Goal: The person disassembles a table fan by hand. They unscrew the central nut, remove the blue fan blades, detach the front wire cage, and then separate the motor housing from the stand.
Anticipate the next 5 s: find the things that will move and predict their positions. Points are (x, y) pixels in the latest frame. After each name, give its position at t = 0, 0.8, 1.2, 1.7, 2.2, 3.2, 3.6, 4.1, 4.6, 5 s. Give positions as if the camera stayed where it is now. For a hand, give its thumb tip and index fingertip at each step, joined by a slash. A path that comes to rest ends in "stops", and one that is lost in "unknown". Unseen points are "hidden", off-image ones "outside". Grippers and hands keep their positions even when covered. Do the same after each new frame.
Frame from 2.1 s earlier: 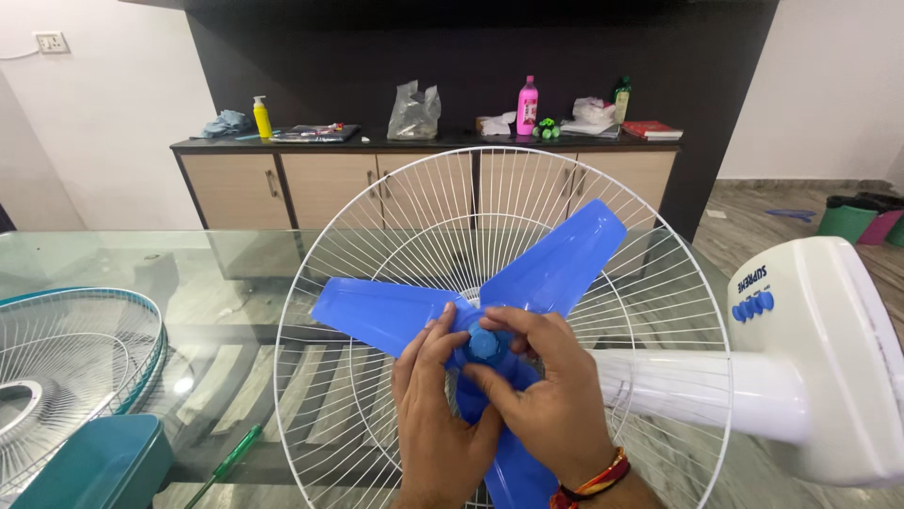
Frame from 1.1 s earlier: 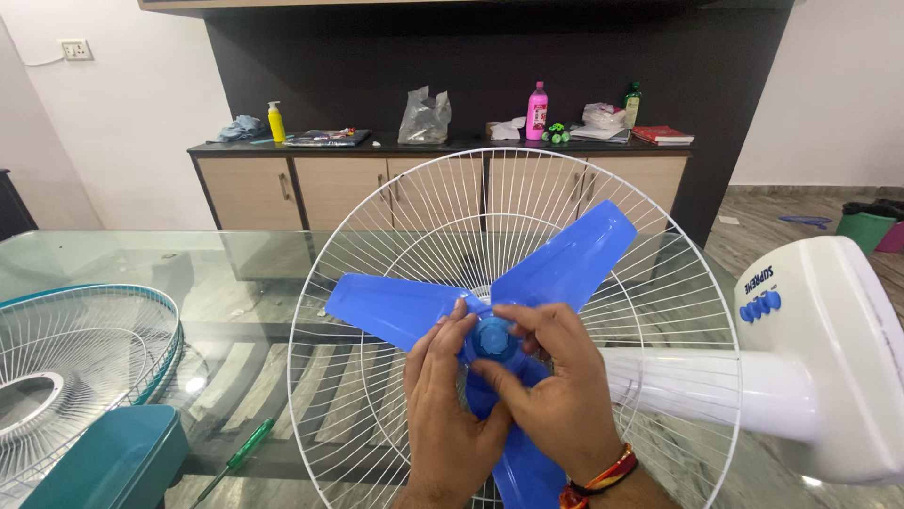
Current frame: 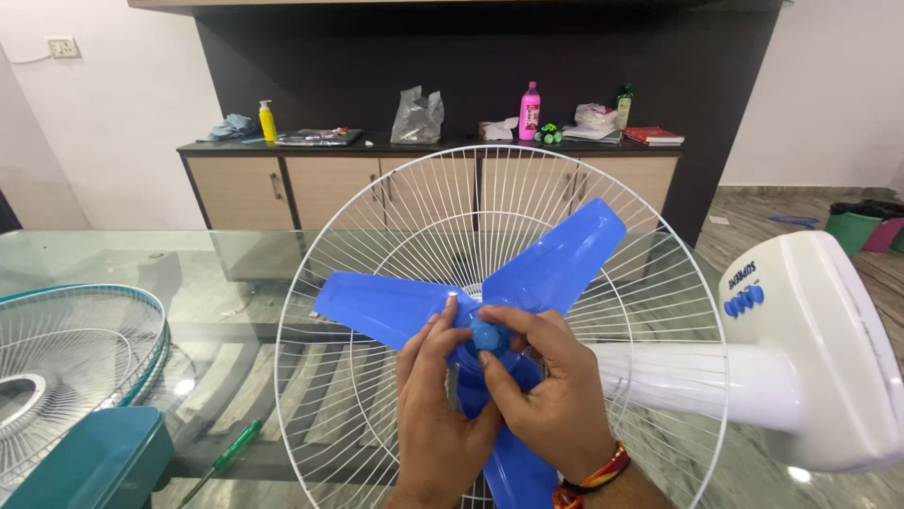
left hand: (504, 384)/(468, 334) (506, 384)/(455, 314) (505, 377)/(454, 312) (501, 376)/(465, 335) (498, 384)/(447, 315) (500, 384)/(441, 309) (499, 383)/(462, 333) stops
right hand: (491, 366)/(489, 321) (512, 366)/(499, 314) (506, 370)/(496, 301) (498, 365)/(487, 318) (498, 366)/(493, 326) (503, 372)/(493, 306) (501, 370)/(492, 325) (500, 364)/(484, 319) stops

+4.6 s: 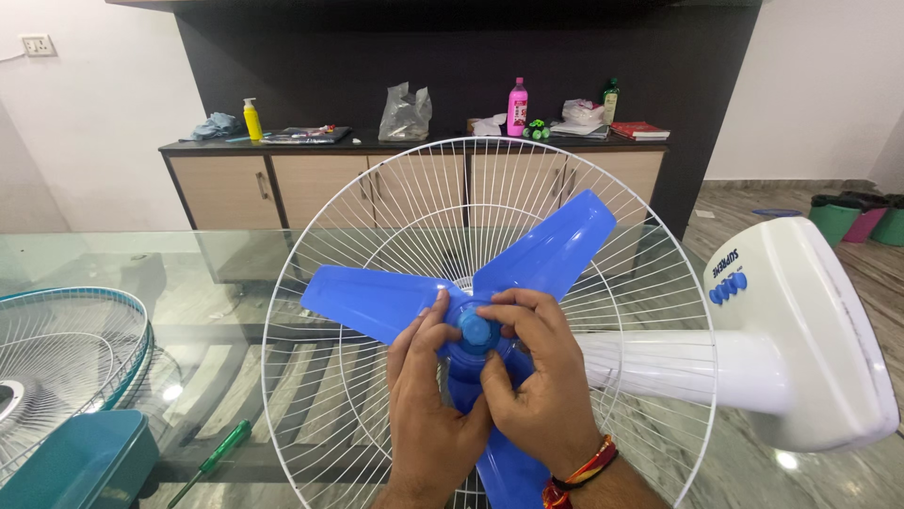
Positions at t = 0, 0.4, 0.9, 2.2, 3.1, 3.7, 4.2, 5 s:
left hand: (495, 373)/(458, 332) (495, 374)/(458, 332) (497, 377)/(460, 334) (497, 371)/(459, 329) (494, 369)/(443, 309) (493, 372)/(440, 300) (490, 373)/(449, 311) (493, 370)/(454, 322)

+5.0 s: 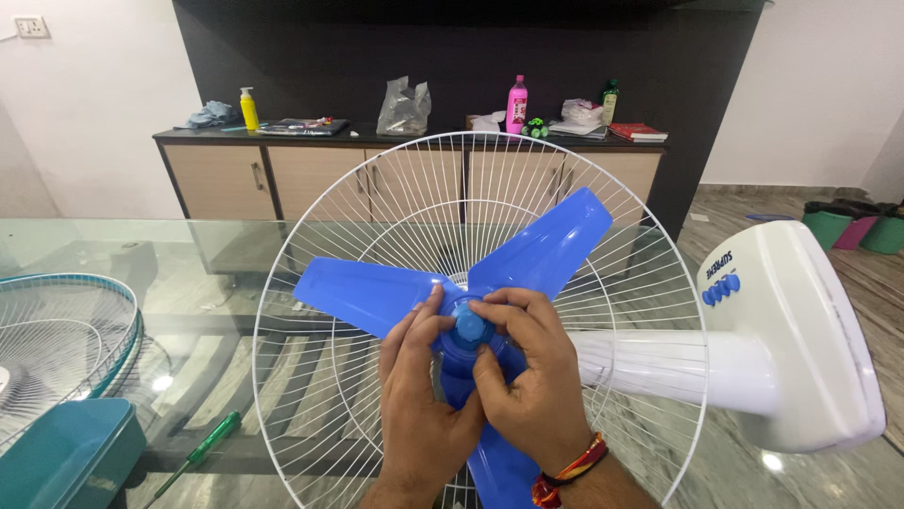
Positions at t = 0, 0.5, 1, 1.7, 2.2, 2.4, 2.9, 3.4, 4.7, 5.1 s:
left hand: (488, 369)/(449, 320) (486, 369)/(449, 320) (489, 364)/(452, 325) (491, 366)/(455, 312) (490, 368)/(442, 304) (488, 366)/(458, 314) (484, 366)/(458, 301) (487, 371)/(454, 323) (494, 367)/(455, 311) (489, 368)/(460, 311)
right hand: (484, 353)/(471, 309) (482, 352)/(474, 304) (485, 351)/(471, 308) (485, 350)/(478, 311) (479, 349)/(472, 305) (473, 349)/(480, 312) (466, 348)/(471, 308) stops

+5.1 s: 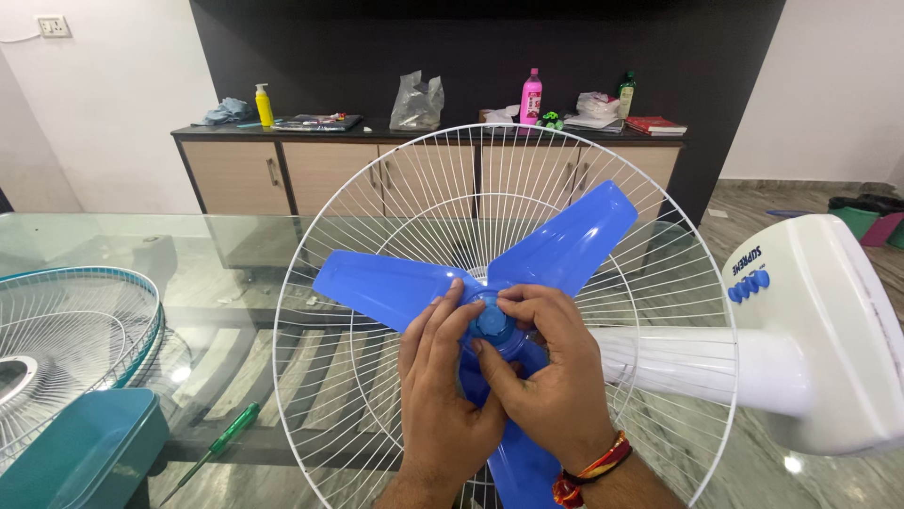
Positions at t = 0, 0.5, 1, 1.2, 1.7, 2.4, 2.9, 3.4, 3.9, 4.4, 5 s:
left hand: (506, 363)/(477, 305) (513, 365)/(471, 315) (517, 364)/(458, 301) (514, 364)/(470, 312) (517, 368)/(461, 304) (507, 362)/(468, 317) (516, 363)/(470, 314) stops

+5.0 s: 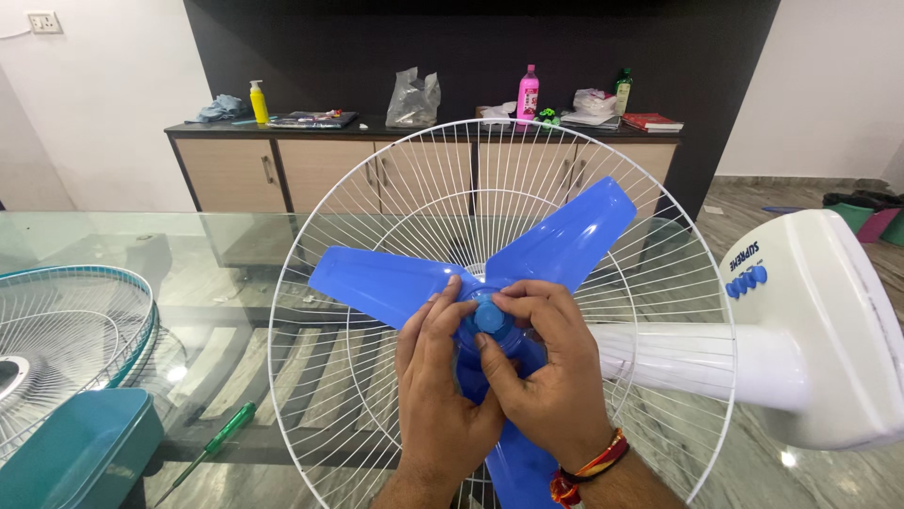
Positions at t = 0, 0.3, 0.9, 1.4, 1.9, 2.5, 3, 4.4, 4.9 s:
left hand: (501, 356)/(471, 305) (500, 361)/(475, 296) (485, 344)/(472, 302) (482, 339)/(474, 292) (488, 344)/(475, 300) (485, 347)/(455, 283) (480, 342)/(471, 305) (471, 341)/(460, 308) (464, 339)/(469, 302)
right hand: (485, 341)/(494, 304) (486, 345)/(502, 302) (488, 334)/(499, 309) (493, 330)/(491, 295) (487, 334)/(507, 312) (496, 342)/(487, 291) (492, 341)/(496, 286) (487, 342)/(486, 298) (491, 342)/(489, 289)

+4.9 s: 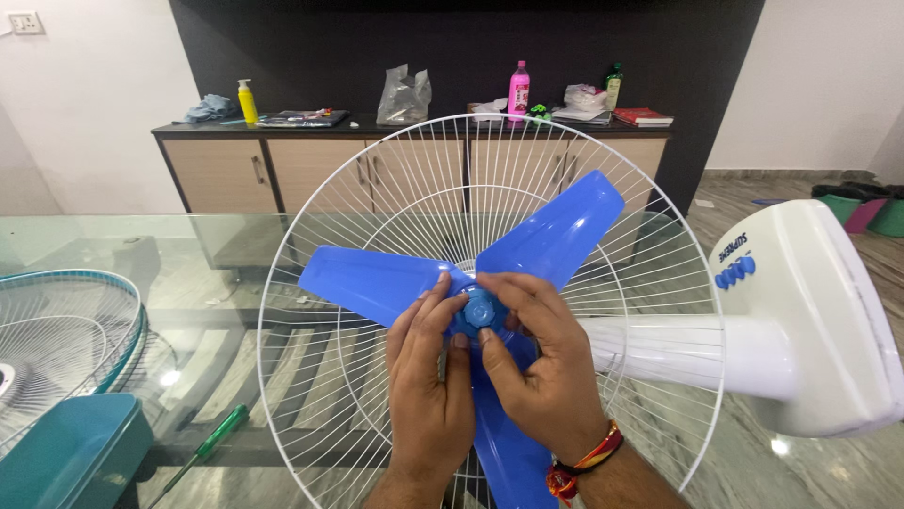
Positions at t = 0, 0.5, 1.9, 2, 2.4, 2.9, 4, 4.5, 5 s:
right hand: (484, 338)/(481, 285) (472, 335)/(486, 299) (473, 338)/(486, 310) (474, 337)/(487, 311) (484, 329)/(495, 312) (476, 332)/(482, 306) (467, 338)/(474, 297) stops

